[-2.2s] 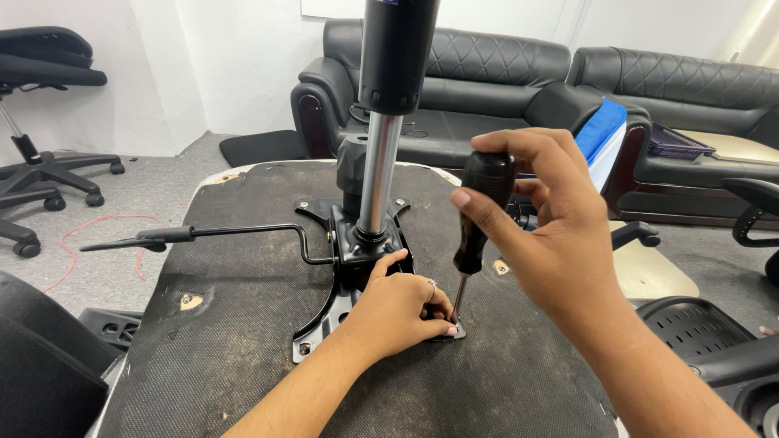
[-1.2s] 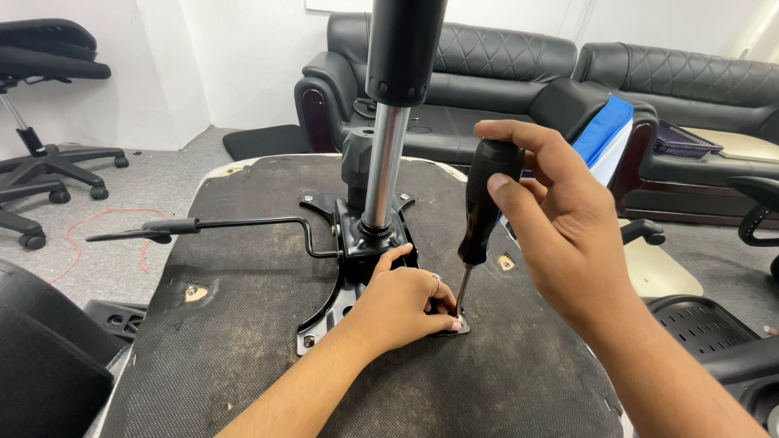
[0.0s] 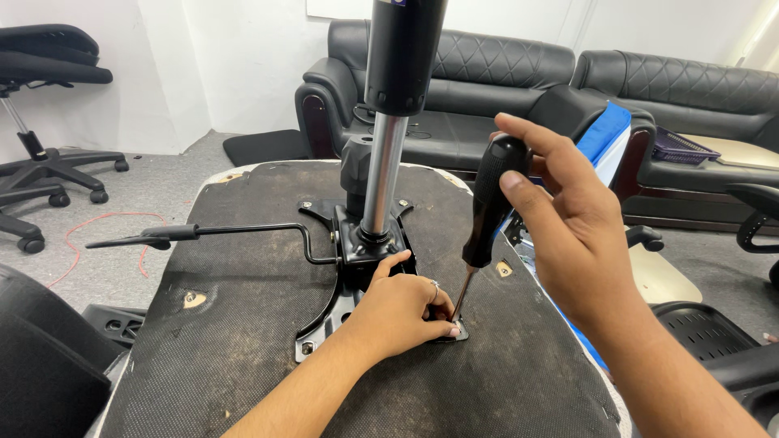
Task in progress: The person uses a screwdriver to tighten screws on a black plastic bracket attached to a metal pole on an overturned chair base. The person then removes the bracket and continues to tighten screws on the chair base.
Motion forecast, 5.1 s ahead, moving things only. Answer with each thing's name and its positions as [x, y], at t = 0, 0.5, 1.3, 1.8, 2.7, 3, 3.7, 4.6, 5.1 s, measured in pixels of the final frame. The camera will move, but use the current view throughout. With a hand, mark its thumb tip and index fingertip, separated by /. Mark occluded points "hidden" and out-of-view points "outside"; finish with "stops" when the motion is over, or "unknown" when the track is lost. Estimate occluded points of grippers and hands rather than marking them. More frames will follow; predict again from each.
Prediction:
right hand: [509, 183]/[501, 129] [497, 181]/[498, 132] [485, 188]/[496, 140] [491, 184]/[510, 134] [470, 196]/[494, 144] [487, 191]/[498, 140] [488, 189]/[501, 139] [471, 200]/[500, 145] [487, 195]/[495, 134]

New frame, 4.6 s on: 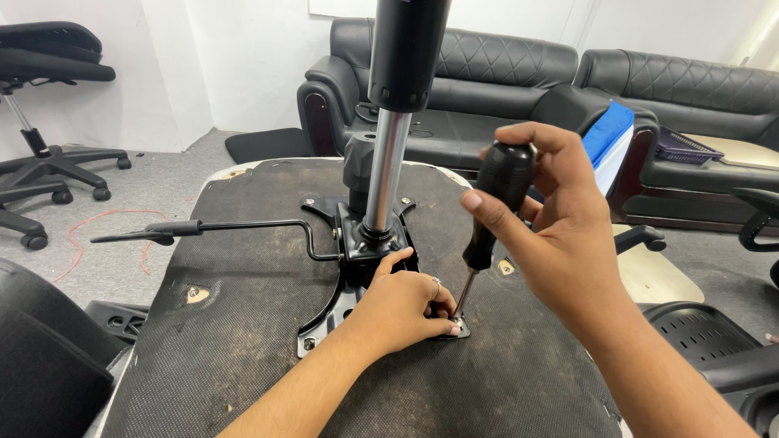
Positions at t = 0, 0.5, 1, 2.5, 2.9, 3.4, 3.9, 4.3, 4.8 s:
right hand: [473, 197]/[503, 141] [489, 191]/[498, 130] [485, 194]/[496, 135] [484, 189]/[490, 137] [494, 183]/[504, 127] [486, 185]/[502, 129] [475, 196]/[497, 130] [477, 195]/[491, 128] [477, 199]/[501, 132]

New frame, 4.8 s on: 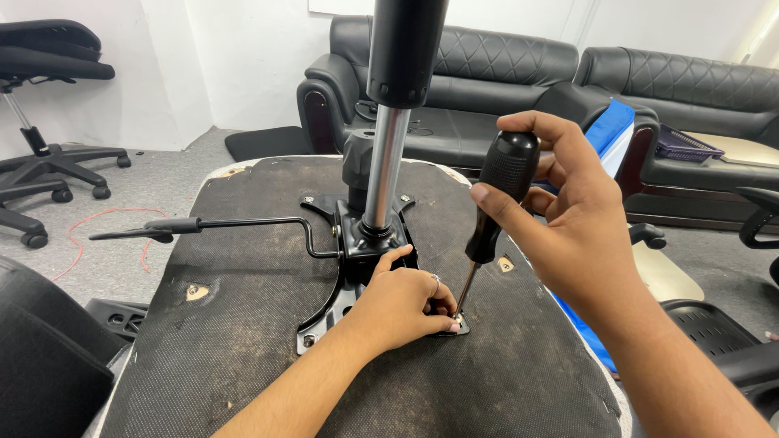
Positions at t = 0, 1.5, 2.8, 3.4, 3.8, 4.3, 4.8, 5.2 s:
black-handled screwdriver: [491, 219] [474, 221] [487, 214] [492, 219] [504, 218] [497, 220] [490, 215] [488, 217]
right hand: [478, 197]/[502, 129] [469, 205]/[476, 135] [500, 180]/[497, 123] [492, 182]/[505, 139] [502, 172]/[525, 135] [492, 184]/[510, 140] [504, 174]/[505, 125] [499, 177]/[504, 129]

